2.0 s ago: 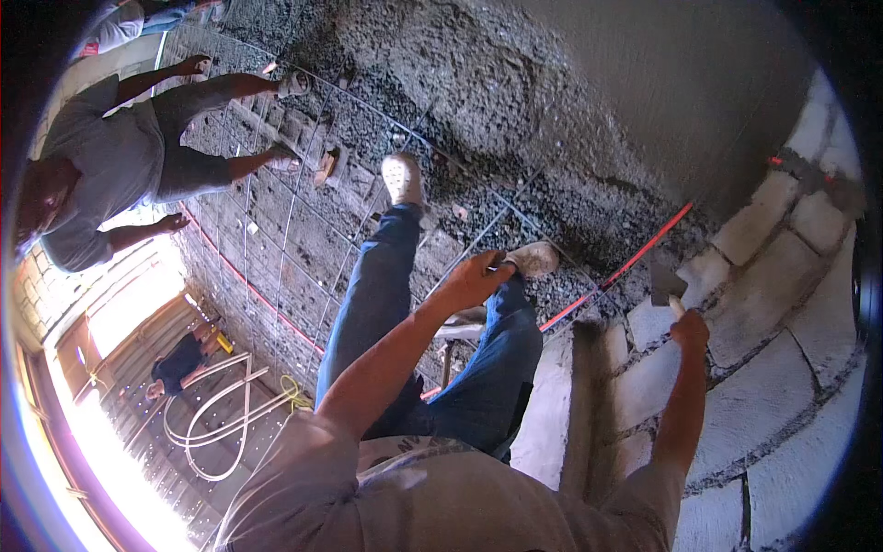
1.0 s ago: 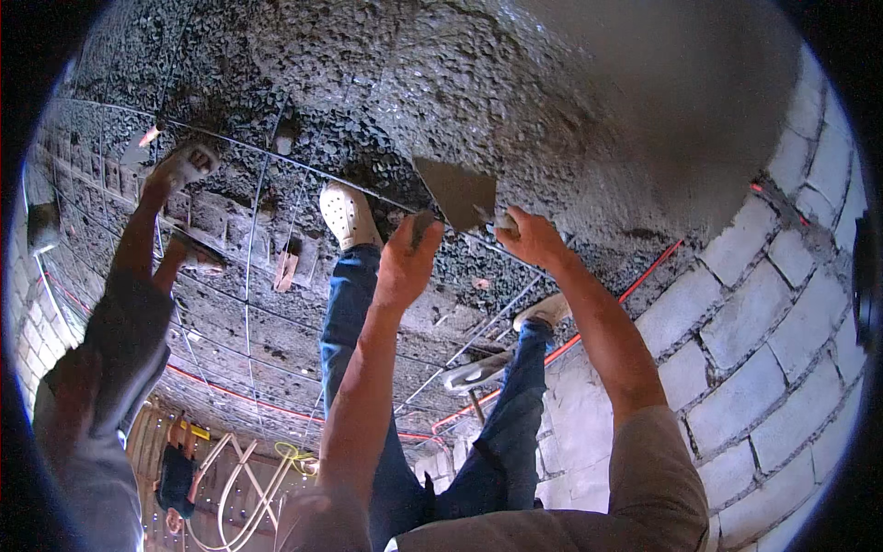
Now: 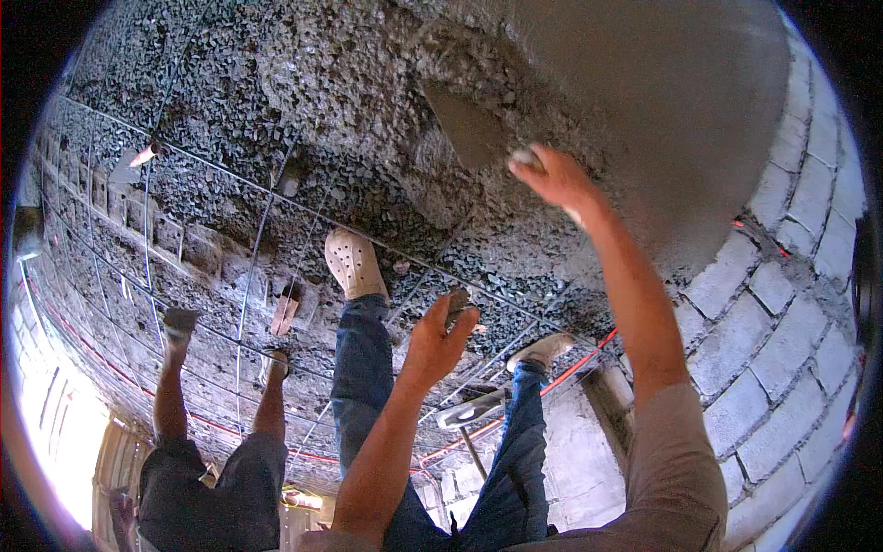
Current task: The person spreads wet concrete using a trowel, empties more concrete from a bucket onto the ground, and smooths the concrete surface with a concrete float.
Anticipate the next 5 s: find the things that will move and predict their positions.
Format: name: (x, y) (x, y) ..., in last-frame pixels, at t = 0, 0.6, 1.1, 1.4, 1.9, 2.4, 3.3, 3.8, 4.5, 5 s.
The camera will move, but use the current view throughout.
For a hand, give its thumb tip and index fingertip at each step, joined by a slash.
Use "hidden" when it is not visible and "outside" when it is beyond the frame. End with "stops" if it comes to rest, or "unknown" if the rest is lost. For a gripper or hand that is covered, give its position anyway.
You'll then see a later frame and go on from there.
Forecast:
steel trowel with pale wooden handle: (490, 141) (431, 93) (483, 48) (531, 117) (576, 288) (510, 223) (505, 290) (545, 267) (531, 158) (464, 76)
left hand: (473, 312)/(463, 302) (473, 327)/(456, 305) (472, 320)/(452, 298) (472, 315)/(451, 292) (463, 317)/(441, 294) (447, 311)/(426, 291) (441, 303)/(423, 284) (448, 301)/(427, 282) (457, 304)/(438, 283) (454, 297)/(434, 277)
right hand: (511, 165)/(526, 159) (422, 109)/(431, 121) (499, 81)/(519, 70) (533, 138)/(551, 135) (543, 303)/(547, 306) (480, 230)/(484, 235) (526, 322)/(531, 298) (556, 295)/(562, 281) (529, 187)/(539, 170) (472, 98)/(489, 97)

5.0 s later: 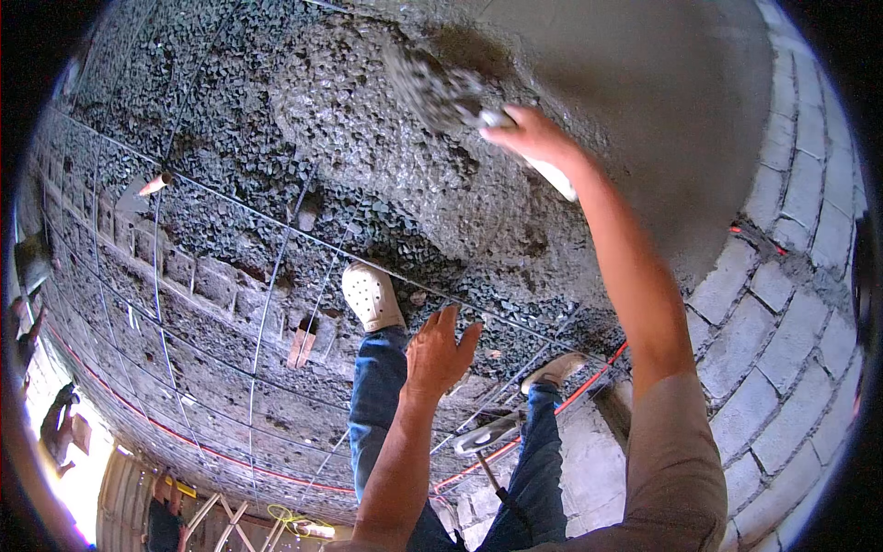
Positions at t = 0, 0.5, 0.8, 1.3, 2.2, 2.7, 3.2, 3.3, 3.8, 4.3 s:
steel trowel with pale wooden handle: (476, 113) (495, 217) (511, 176) (466, 125) (431, 83) (461, 61) (520, 85) (491, 102) (479, 99) (408, 116)
right hand: (486, 135)/(500, 133) (502, 235)/(513, 219) (521, 192)/(533, 175) (481, 152)/(494, 161) (429, 95)/(447, 99) (443, 71)/(459, 86) (497, 91)/(509, 100) (480, 112)/(489, 121) (468, 111)/(481, 126) (414, 154)/(433, 145)

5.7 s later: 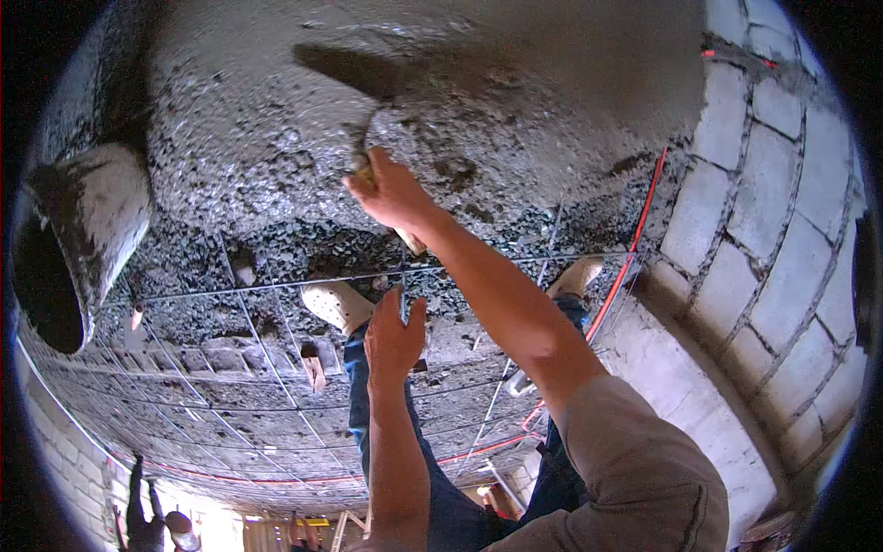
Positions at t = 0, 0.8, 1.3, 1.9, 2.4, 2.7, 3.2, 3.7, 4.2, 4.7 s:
steel trowel with pale wooden handle: (363, 110) (594, 198) (642, 326) (605, 334) (619, 327) stops
white concrete-stained bucket: (83, 241) (83, 241) (83, 241) (83, 241) (83, 241) (83, 241) (83, 241) (80, 231) (55, 281) (172, 526)
small gray handheld object: hidden (466, 321) (540, 341) (513, 337) (509, 344) (515, 345) (321, 418) (364, 453) hidden hidden
left hand: (421, 303)/(397, 288) (488, 319)/(453, 305) (556, 344)/(523, 326) (531, 342)/(498, 325) (534, 348)/(504, 331) (542, 343)/(515, 332) (337, 414)/(322, 402) (362, 446)/(368, 442) (336, 465)/(344, 457) (266, 369)/(288, 335)
right hand: (355, 179)/(373, 163) (586, 241)/(592, 231) (642, 354)/(643, 347) (610, 358)/(609, 352) (617, 345)/(616, 339) (624, 328)/(631, 307) (512, 199)/(523, 154) unknown

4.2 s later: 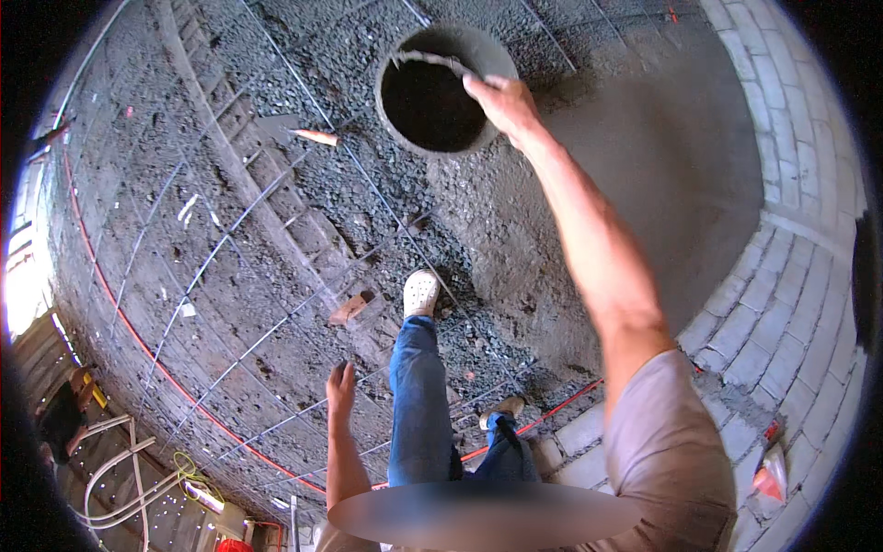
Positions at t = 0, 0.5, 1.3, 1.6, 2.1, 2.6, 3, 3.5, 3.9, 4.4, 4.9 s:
white concrete-stained bucket: (444, 91) (521, 294) (505, 379) (503, 377) (548, 367) (574, 383) (570, 378) (574, 370) (592, 368) (615, 418) (619, 421)
left hand: (346, 369)/(348, 371) (400, 280)/(418, 281) (473, 369)/(453, 376) (491, 372)/(452, 365) (543, 367)/(522, 362) (587, 403)/(578, 399) (573, 377)/(560, 372) (594, 368)/(580, 352) (644, 409)/(646, 386) (645, 427)/(648, 401) (647, 428)/(653, 402)
right hand: (453, 99)/(464, 110) (680, 341)/(674, 361) (567, 443)/(575, 440) (560, 432)/(566, 431) (588, 410)/(590, 414) (610, 403)/(607, 407) (611, 402)/(608, 407) (612, 405)/(601, 407) (583, 418)/(580, 415) unknown

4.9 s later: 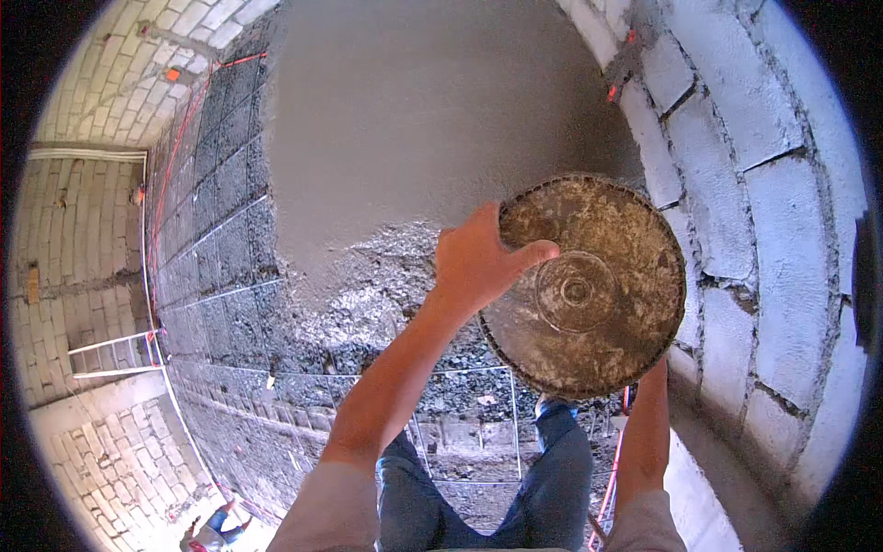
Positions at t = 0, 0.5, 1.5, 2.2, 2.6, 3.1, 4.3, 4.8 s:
white concrete-stained bucket: (581, 284) (583, 292) (526, 295) (213, 357) stops
small gray handheld object: hidden hidden hidden hidden hidden (332, 480) (451, 426) (449, 426)
left hand: (556, 257)/(496, 227) (550, 269)/(497, 233) (414, 308)/(402, 302) (278, 465)/(286, 464) (414, 527)/(431, 532) (327, 472)/(340, 476) (460, 432)/(453, 425) (423, 416)/(422, 417)

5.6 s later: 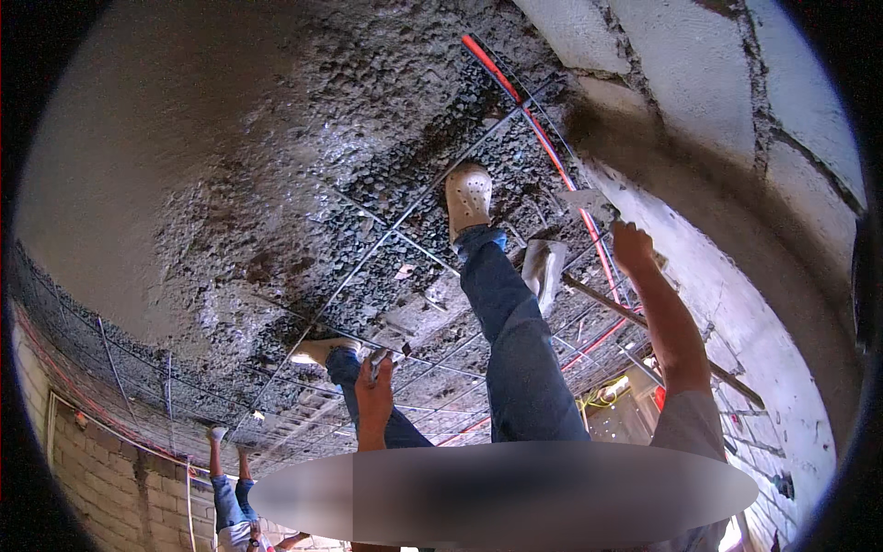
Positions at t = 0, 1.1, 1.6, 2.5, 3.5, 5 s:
steel trowel with pale wooden handle: (602, 211) (415, 59) (386, 20) (379, 93) (440, 11) outside
small gray handheld object: (375, 366) (395, 336) (385, 340) (396, 340) (394, 337) (407, 327)
left hand: (383, 364)/(373, 354) (404, 327)/(403, 321) (400, 329)/(397, 324) (405, 331)/(403, 325) (403, 327)/(404, 321) (413, 321)/(413, 318)
right hand: (615, 240)/(616, 229) (414, 80)/(432, 65) (418, 32)/(434, 41) (411, 106)/(421, 99) (468, 26)/(480, 33) outside

